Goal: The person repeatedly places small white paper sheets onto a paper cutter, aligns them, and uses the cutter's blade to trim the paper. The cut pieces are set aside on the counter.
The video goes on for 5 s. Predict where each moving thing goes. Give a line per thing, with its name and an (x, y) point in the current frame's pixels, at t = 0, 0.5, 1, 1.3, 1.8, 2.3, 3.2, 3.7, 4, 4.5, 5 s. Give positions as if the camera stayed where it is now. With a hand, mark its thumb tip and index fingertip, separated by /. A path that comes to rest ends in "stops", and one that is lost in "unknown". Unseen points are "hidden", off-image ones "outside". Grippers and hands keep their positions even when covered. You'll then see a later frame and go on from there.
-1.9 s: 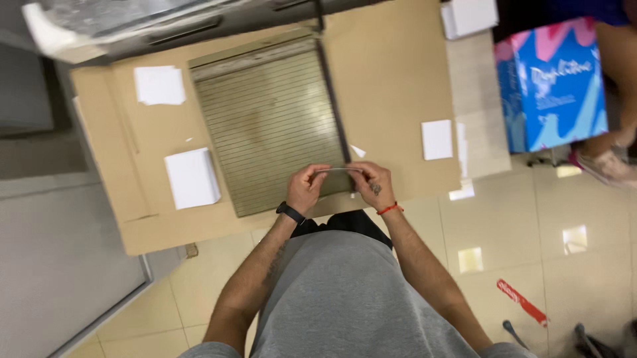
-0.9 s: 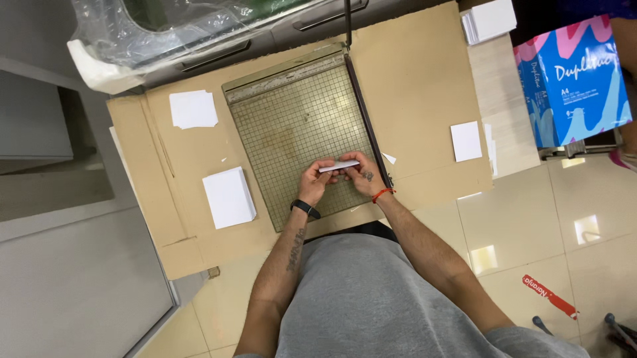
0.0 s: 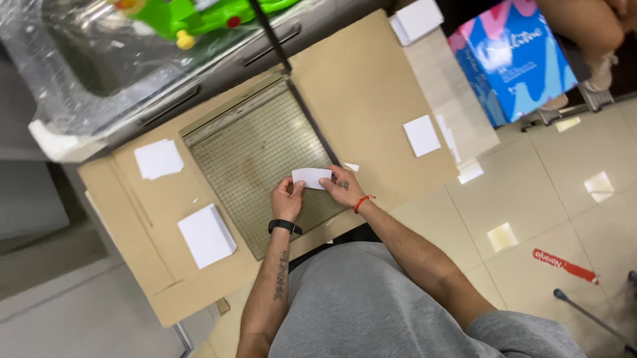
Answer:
small stack of white paper slips: (312, 178) (407, 154) (420, 140) (431, 151) (446, 199) (322, 180) (322, 178) (399, 84) (419, 27) (415, 20) (413, 15)
small stack of white paper slips: (422, 135) (422, 135) (431, 143) (437, 147) (451, 197) (322, 180) (321, 178) (402, 80) (422, 19) (419, 12) hidden
left hand: (302, 183)/(300, 183) (403, 147)/(406, 140) (418, 134)/(421, 118) (427, 146)/(431, 129) (438, 192)/(436, 182) (311, 188)/(312, 182) (315, 191)/(310, 187) (392, 90)/(385, 91) (411, 30)/(394, 25) (405, 27)/(389, 23) (422, 161)/(423, 161)
right hand: (323, 181)/(323, 177) (418, 163)/(418, 169) (435, 150)/(434, 159) (450, 179)/(447, 192) (460, 199)/(460, 196) (332, 176)/(328, 173) (333, 177)/(336, 175) (418, 76)/(419, 72) (433, 20)/(439, 8) (432, 7)/outside (417, 133)/(418, 129)

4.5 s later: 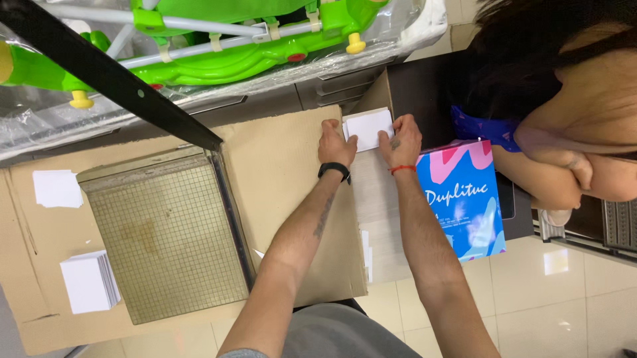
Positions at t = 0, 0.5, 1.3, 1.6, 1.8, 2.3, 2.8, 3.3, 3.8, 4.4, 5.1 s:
left hand: (353, 138)/(339, 127) (317, 292)/(322, 289) outside/(112, 346) (72, 340)/(73, 325) (72, 333)/(63, 315) (77, 320)/(65, 314) (67, 329)/(58, 320) (65, 330)/(53, 327) (71, 323)/(58, 320) (60, 320)/(50, 315) (66, 321)/(51, 311)
right hand: (383, 133)/(394, 128) (321, 263)/(323, 260) (98, 331)/(101, 322) (90, 316)/(84, 305) (92, 315)/(87, 305) (84, 307)/(88, 298) (76, 300)/(86, 289) (83, 297)/(90, 292) (88, 300)/(94, 284) (92, 310)/(99, 287) (87, 305)/(96, 295)

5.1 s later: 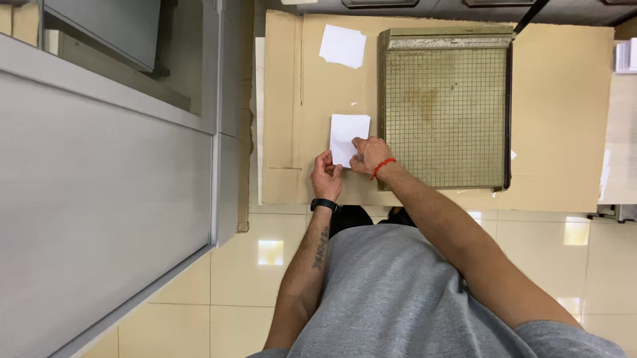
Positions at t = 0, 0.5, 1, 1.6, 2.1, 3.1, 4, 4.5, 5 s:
thin bunch of white paper sheets: (348, 140) (349, 138) (349, 140) (391, 146) (426, 153) (476, 152) (496, 114) (507, 64) (517, 60)
left hand: (340, 166)/(330, 153) (342, 165)/(331, 151) (341, 167)/(330, 151) (368, 149)/(347, 123) (406, 152)/(411, 147) (445, 161)/(449, 157) (481, 130)/(483, 122) (499, 77)/(496, 58) (510, 70)/(503, 51)
right hand: (355, 158)/(358, 153) (352, 166)/(354, 147) (355, 159)/(351, 146) (412, 151)/(413, 146) (442, 158)/(443, 150) (517, 169)/(504, 156) (509, 119)/(510, 116) (517, 74)/(520, 70) (513, 79)/(520, 80)

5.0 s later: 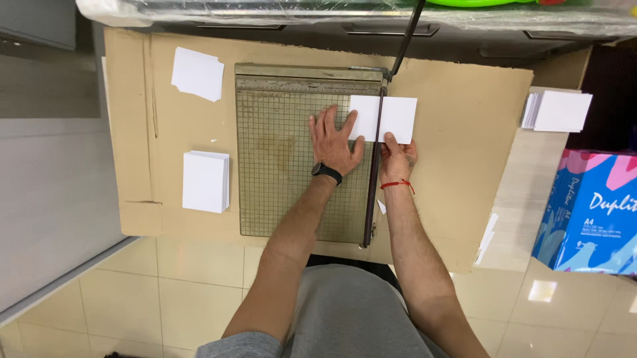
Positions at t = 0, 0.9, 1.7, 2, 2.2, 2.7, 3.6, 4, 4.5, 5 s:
thin bunch of white paper sheets: (382, 119) (381, 118) (385, 123) (385, 122) (386, 119) (386, 121) (381, 119) (385, 121) (385, 121) (392, 128)
black paper cutter blade arm: (407, 38) (407, 38) (407, 38) (407, 38) (407, 38) (407, 38) (392, 184) (385, 187) (386, 173) (401, 218)
left hand: (362, 138)/(355, 114) (364, 134)/(357, 113) (368, 139)/(366, 115) (367, 139)/(367, 115) (368, 139)/(367, 114) (373, 139)/(373, 111) (369, 141)/(371, 113) (373, 140)/(374, 112) stops
right hand: (387, 135)/(398, 136) (387, 134)/(396, 135) (391, 149)/(392, 149) (416, 197)/(417, 192) (454, 179)/(455, 170) outside (329, 321)/(339, 328) (360, 309)/(371, 286) (367, 266)/(379, 251) (390, 317)/(406, 317)

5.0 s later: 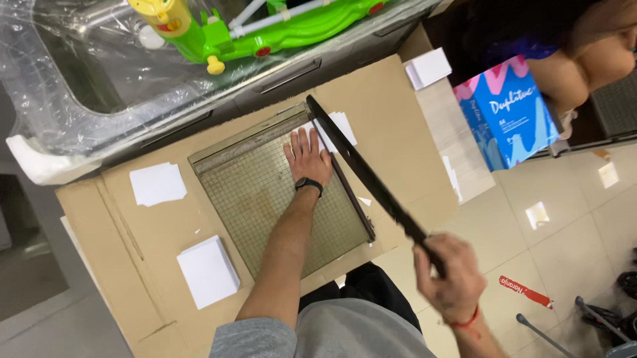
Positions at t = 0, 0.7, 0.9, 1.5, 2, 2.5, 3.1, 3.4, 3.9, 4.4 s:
thin bunch of white paper sheets: (329, 133) (325, 137) (325, 134) (332, 128) (350, 120) (419, 202) (399, 234) (341, 257) (322, 242) (326, 246)
black paper cutter blade arm: (376, 187) outside outside (298, 64) stops
left hand: (324, 151)/(312, 131) (315, 151)/(301, 131) (308, 155)/(299, 135) (318, 152)/(307, 133) (337, 140)/(330, 115) (401, 213)/(406, 192) (372, 235)/(371, 226) (323, 249)/(324, 244) (313, 243)/(313, 235) (311, 242)/(315, 237)
right hand: (413, 247)/(422, 235) outside outside (338, 147)/(339, 148) (381, 164)/(387, 164) (422, 236)/(417, 238) (404, 230)/(404, 232) (351, 238)/(347, 238) (330, 234)/(326, 228) (335, 240)/(333, 236)

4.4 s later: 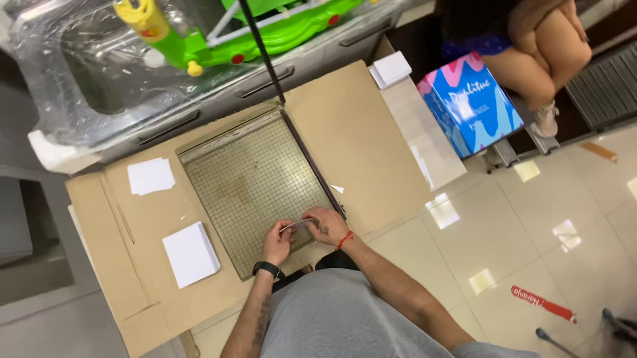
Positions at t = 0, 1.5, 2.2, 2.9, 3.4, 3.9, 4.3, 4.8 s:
thin bunch of white paper sheets: (296, 224) (381, 174) (358, 187) stops
left hand: (289, 228)/(293, 224) (325, 247)/(322, 242) (210, 305)/(213, 302) (191, 296)/(182, 292) stops
right hand: (308, 221)/(305, 218) (385, 167)/(391, 164) (204, 285)/(198, 276) (205, 279)/(202, 271) (203, 282)/(203, 269) stops

